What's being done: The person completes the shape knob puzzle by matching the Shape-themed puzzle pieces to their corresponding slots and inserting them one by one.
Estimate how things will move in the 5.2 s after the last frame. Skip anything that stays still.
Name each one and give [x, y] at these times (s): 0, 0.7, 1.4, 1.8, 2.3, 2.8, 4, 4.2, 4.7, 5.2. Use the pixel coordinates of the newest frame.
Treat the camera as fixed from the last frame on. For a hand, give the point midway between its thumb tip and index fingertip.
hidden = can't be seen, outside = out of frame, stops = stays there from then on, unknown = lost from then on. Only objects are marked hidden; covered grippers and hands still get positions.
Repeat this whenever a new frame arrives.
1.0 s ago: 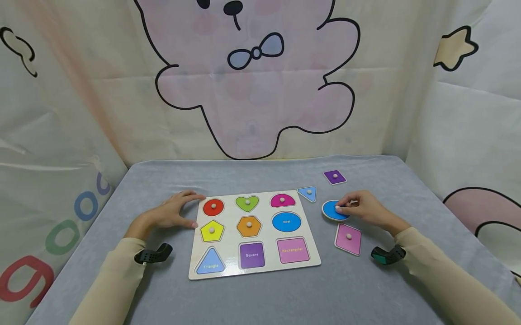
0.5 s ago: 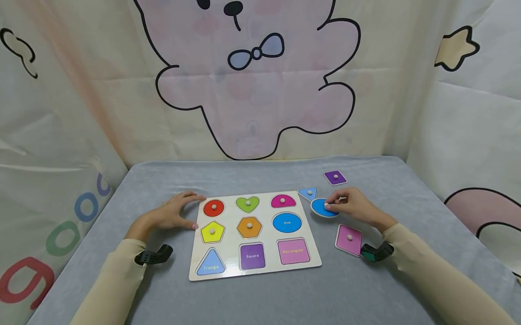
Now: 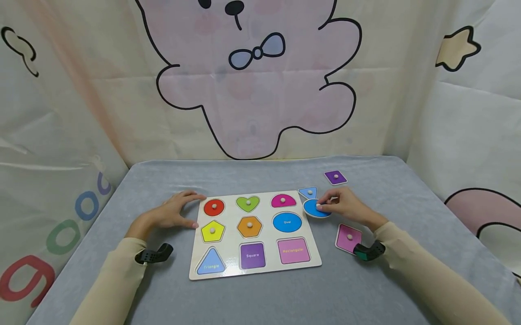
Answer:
blue oval puzzle piece: [317, 209] [304, 213] [288, 219] stops
right hand: [322, 208] [308, 212] [293, 219] [291, 220] [290, 222] [290, 222] [305, 196] [310, 193] [313, 194] [314, 194]

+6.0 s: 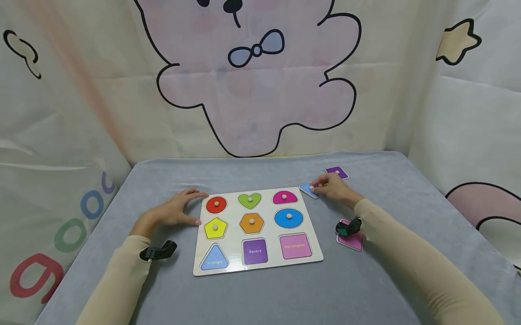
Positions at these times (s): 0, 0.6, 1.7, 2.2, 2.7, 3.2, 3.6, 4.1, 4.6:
light blue triangle puzzle piece: [309, 190] [308, 184] [294, 184] [287, 191] [278, 198] [271, 204] [265, 208] [259, 216] [252, 221]
right hand: [316, 189] [314, 183] [300, 185] [292, 191] [283, 198] [276, 205] [270, 210] [264, 217] [257, 222]

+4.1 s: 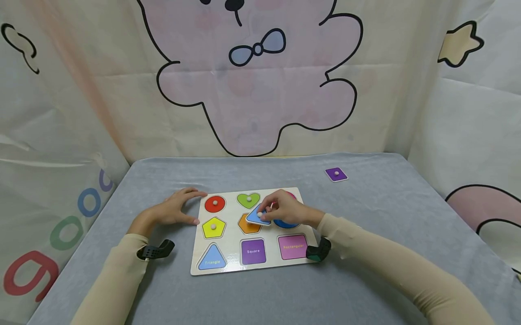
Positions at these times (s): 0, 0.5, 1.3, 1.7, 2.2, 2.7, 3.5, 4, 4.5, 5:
light blue triangle puzzle piece: [258, 216] [251, 222] [240, 231] [232, 235] [220, 243] [213, 254] stops
right hand: [263, 217] [256, 223] [243, 231] [234, 236] [222, 244] [214, 254] [213, 260] stops

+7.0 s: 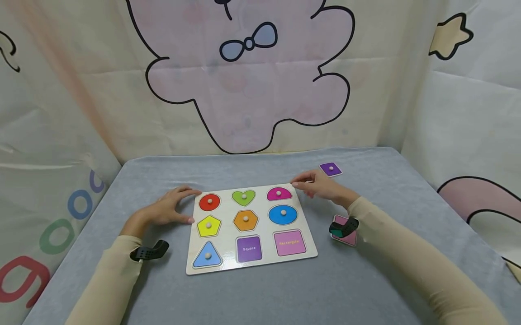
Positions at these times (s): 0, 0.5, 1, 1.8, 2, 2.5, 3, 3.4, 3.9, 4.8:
purple square puzzle piece: [331, 169] [331, 169] [330, 169] [329, 169] [329, 169] [329, 169] [322, 171] [315, 173] [303, 181] [281, 205]
right hand: [296, 186] [313, 176] [323, 169] [334, 167] [335, 168] [334, 168] [326, 169] [319, 172] [306, 182] [283, 207]

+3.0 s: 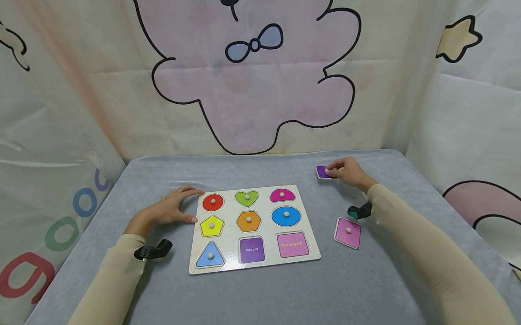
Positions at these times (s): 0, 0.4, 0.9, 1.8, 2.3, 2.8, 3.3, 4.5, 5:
purple square puzzle piece: [326, 172] [320, 175] [308, 183] [285, 206] [272, 226] [257, 243] [252, 249] stops
right hand: [330, 171] [323, 174] [310, 183] [287, 208] [273, 229] [258, 246] [252, 251] stops

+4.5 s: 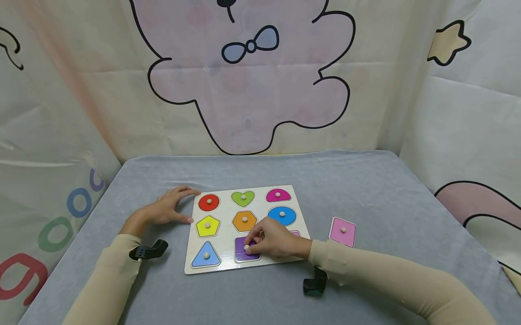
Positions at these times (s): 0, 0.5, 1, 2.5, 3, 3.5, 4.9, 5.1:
pink rectangle puzzle piece: [342, 232] [342, 232] [342, 232] [342, 232] [342, 231] [339, 224] [315, 228] [312, 230]
right hand: [247, 252] [248, 249] [260, 240] [346, 229] [349, 233] [346, 226] [319, 231] [315, 231]

